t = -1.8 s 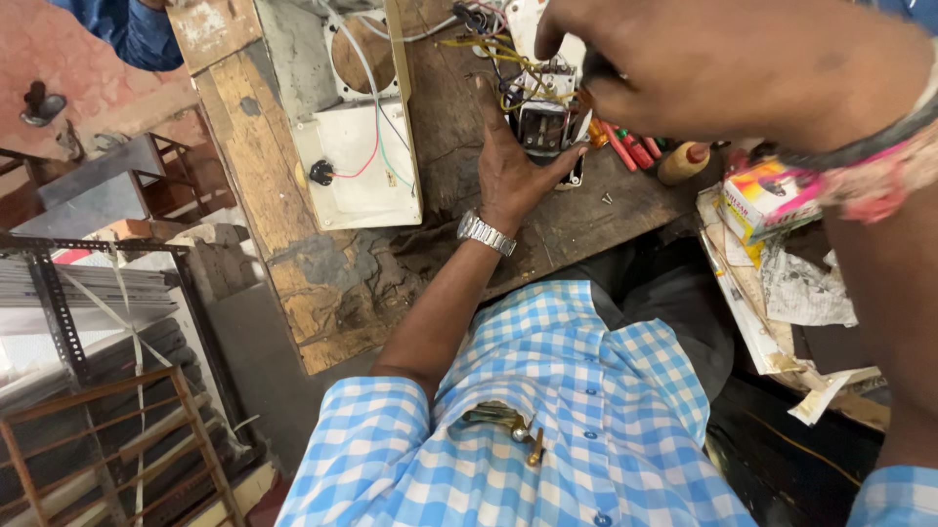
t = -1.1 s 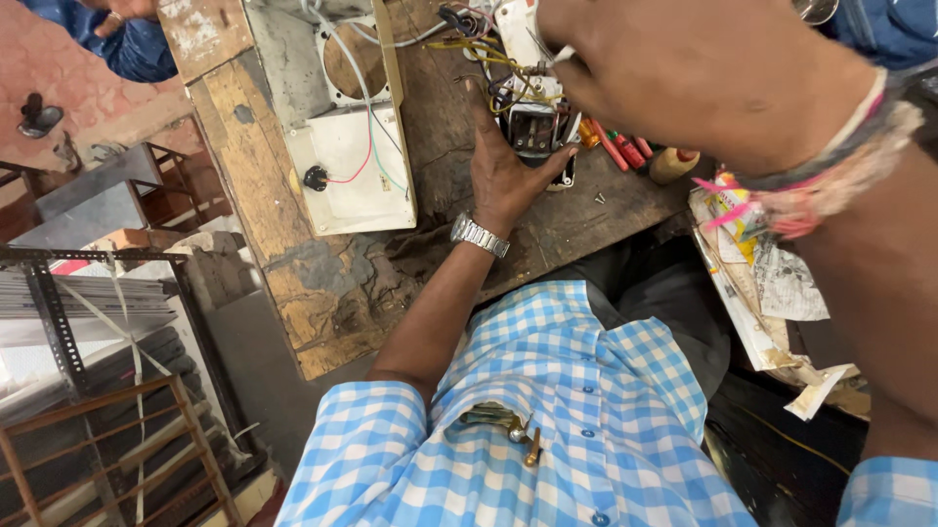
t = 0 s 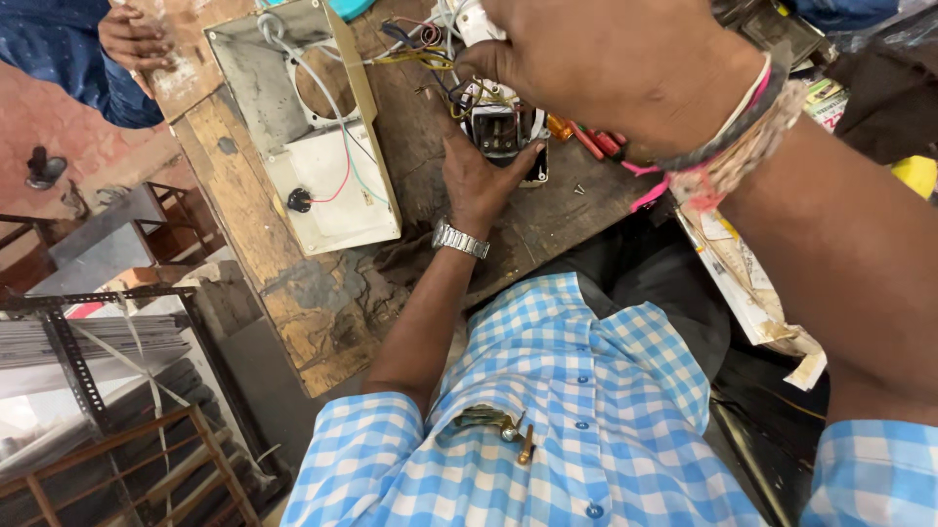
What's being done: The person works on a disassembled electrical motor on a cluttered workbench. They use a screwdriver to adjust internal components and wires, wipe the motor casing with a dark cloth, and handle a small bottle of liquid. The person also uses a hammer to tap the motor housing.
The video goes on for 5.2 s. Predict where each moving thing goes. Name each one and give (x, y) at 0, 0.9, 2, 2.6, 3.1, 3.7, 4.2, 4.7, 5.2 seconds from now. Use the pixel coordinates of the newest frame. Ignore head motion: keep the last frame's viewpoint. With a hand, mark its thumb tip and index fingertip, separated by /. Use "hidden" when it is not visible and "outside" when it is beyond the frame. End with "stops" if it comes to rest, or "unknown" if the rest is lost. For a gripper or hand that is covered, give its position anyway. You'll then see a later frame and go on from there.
black-handled screwdriver: hidden hidden (480, 227) (494, 240) stops
left hand: (540, 147)/(421, 98) (539, 148)/(421, 97) (501, 228)/(456, 194) (509, 228)/(463, 191) (510, 227)/(464, 190) stops
right hand: (483, 76)/(492, 21) (524, 98)/(487, 61) (522, 231)/(520, 218) (537, 153)/(547, 132) (539, 149)/(547, 134) (545, 149)/(546, 132) stops

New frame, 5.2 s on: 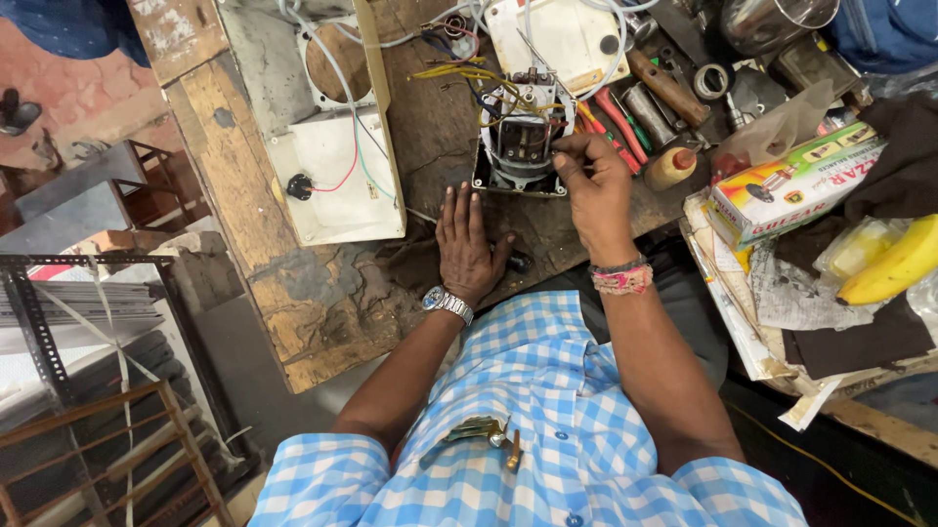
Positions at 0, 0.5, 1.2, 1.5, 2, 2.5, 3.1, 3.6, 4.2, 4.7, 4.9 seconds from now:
electric motor with wires: (522, 138) (522, 138) (522, 138) (522, 138) (522, 138) (522, 138) (528, 131) (509, 179) (514, 133) (516, 117) (514, 117)
black-handled screwdriver: (495, 252) (495, 252) (495, 252) (495, 252) (542, 249) (590, 268) (602, 219) (605, 190) (661, 148) (591, 85) (582, 84)
dark brown cloth: (413, 262) (413, 262) (413, 262) (413, 262) (431, 269) (463, 241) (435, 311) stops
left hand: (510, 235)/(474, 193) (510, 235)/(474, 192) (505, 229)/(472, 190) (505, 227)/(473, 190) (459, 290)/(452, 263) (468, 217)/(454, 217) (471, 89)/(481, 83) (514, 255)/(453, 188) (548, 198)/(458, 147) (549, 157)/(444, 84) (545, 154)/(434, 88)
right hand: (555, 159)/(558, 147) (565, 156)/(562, 146) (627, 184)/(629, 178) (526, 257)/(538, 224) (557, 271)/(567, 246) (606, 288)/(616, 258) (613, 235)/(621, 202) (597, 204)/(613, 158) (654, 155)/(700, 86) (587, 99)/(624, 31) (578, 94)/(605, 34)

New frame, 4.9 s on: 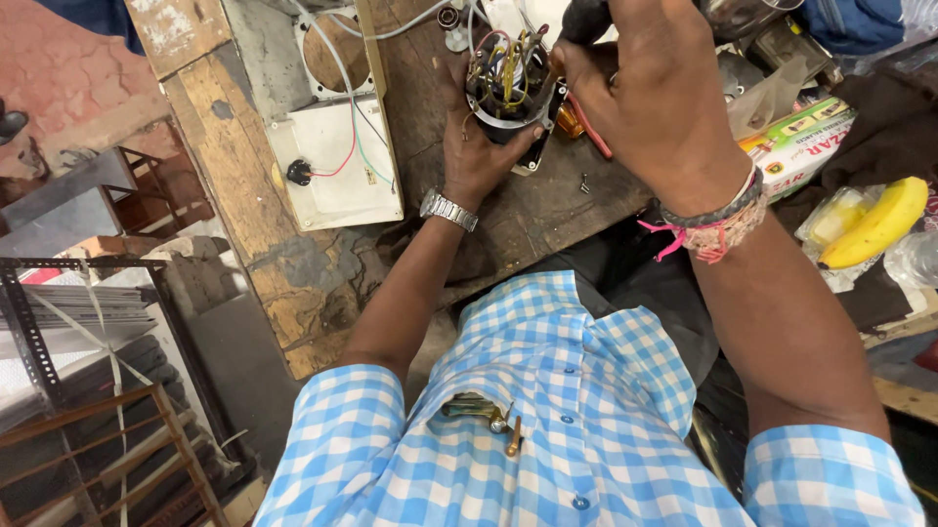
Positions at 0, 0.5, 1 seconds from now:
black-handled screwdriver: (577, 32) (574, 31) (557, 17)
right hand: (573, 51)/outside (568, 45)/outside (529, 56)/(568, 1)

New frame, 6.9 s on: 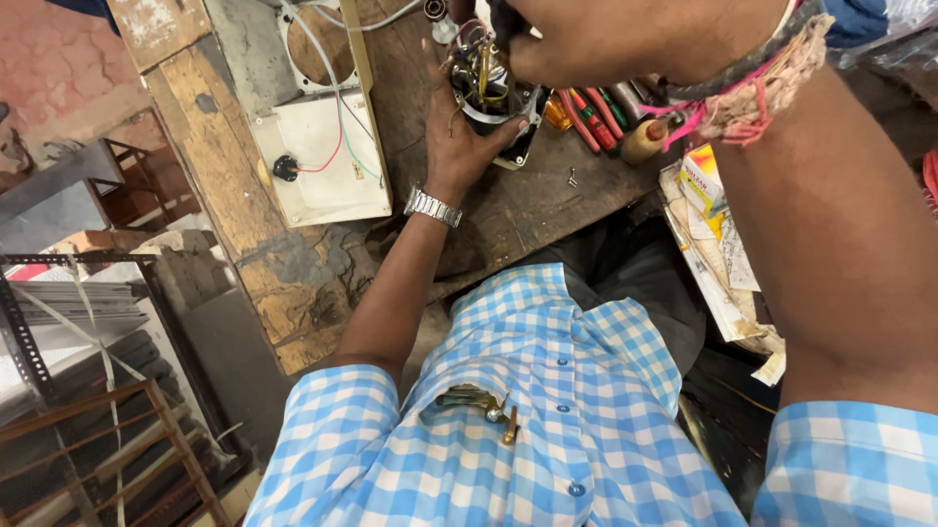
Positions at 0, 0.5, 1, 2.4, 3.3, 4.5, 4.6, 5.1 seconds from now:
black-handled screwdriver: hidden hidden (525, 17) (464, 239) (458, 235) (465, 236) (465, 236) (474, 214)
left hand: (523, 121)/(416, 44) (523, 120)/(414, 43) (523, 131)/(413, 51) (514, 123)/(501, 117) (513, 123)/(498, 123) (512, 127)/(496, 120) (511, 124)/(495, 121) (544, 204)/(536, 192)

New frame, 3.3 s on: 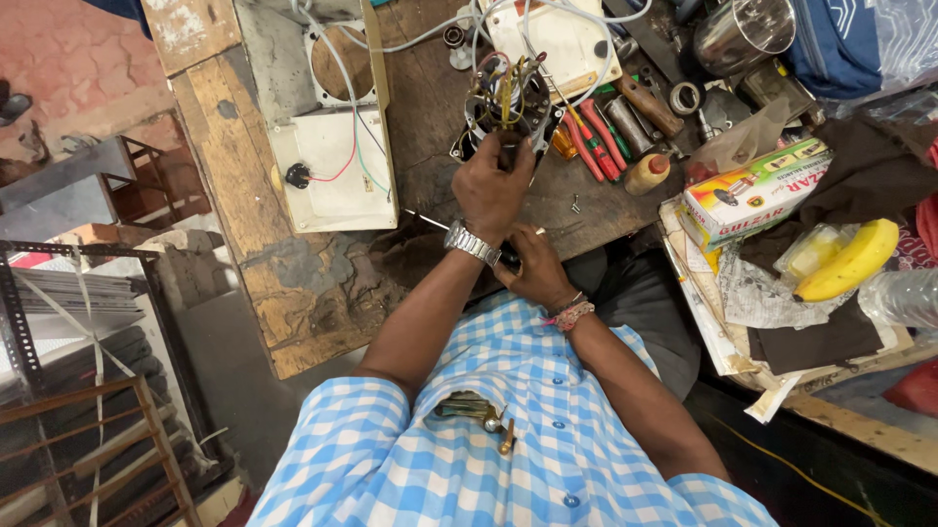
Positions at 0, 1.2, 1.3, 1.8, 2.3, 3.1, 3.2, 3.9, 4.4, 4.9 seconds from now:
black-handled screwdriver: (478, 243) (486, 244) (486, 244) (500, 226) stops
dark brown cloth: (407, 255) (407, 255) (407, 255) (407, 255) (407, 255) (472, 230) (457, 214) (496, 161) (495, 165) (502, 167)
left hand: (529, 143)/(514, 142) (527, 146)/(513, 139) (526, 144)/(512, 140) (551, 223)/(544, 211) (533, 240)/(523, 224) (460, 218)/(459, 198) (430, 197)/(425, 185) (478, 122)/(451, 111) (479, 128)/(442, 103) (479, 137)/(463, 139)
right hand: (497, 266)/(503, 234) (498, 264)/(503, 235) (498, 265)/(503, 236) (591, 222)/(599, 214) (604, 219)/(613, 210) (488, 253)/(503, 210) (502, 248)/(521, 230) (535, 142)/(552, 135) (529, 135)/(561, 124) (517, 188)/(550, 159)

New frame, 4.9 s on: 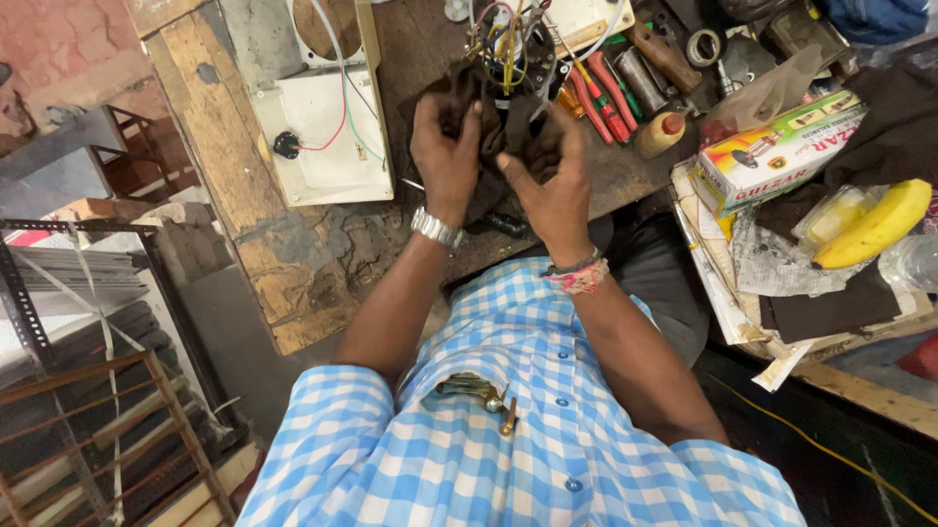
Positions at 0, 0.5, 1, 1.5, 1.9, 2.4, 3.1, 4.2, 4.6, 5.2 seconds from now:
dark brown cloth: (501, 139) (519, 131) (502, 141) (507, 135) (513, 133) (498, 139) (493, 155) (518, 141) (510, 132) (493, 150)
left hand: (474, 109)/(457, 111) (481, 119)/(457, 112) (486, 109)/(461, 98) (485, 109)/(453, 98) (492, 110)/(456, 94) (485, 109)/(461, 96) (480, 111)/(458, 89) (470, 100)/(457, 94) (465, 100)/(453, 100) (453, 82)/(440, 72)
right hand: (515, 165)/(550, 132) (573, 97)/(581, 83) (528, 150)/(532, 138) (546, 128)/(548, 92) (555, 111)/(552, 75) (518, 153)/(528, 112) (519, 156)/(521, 114) (546, 92)/(540, 56) (543, 105)/(566, 101) (521, 158)/(532, 155)

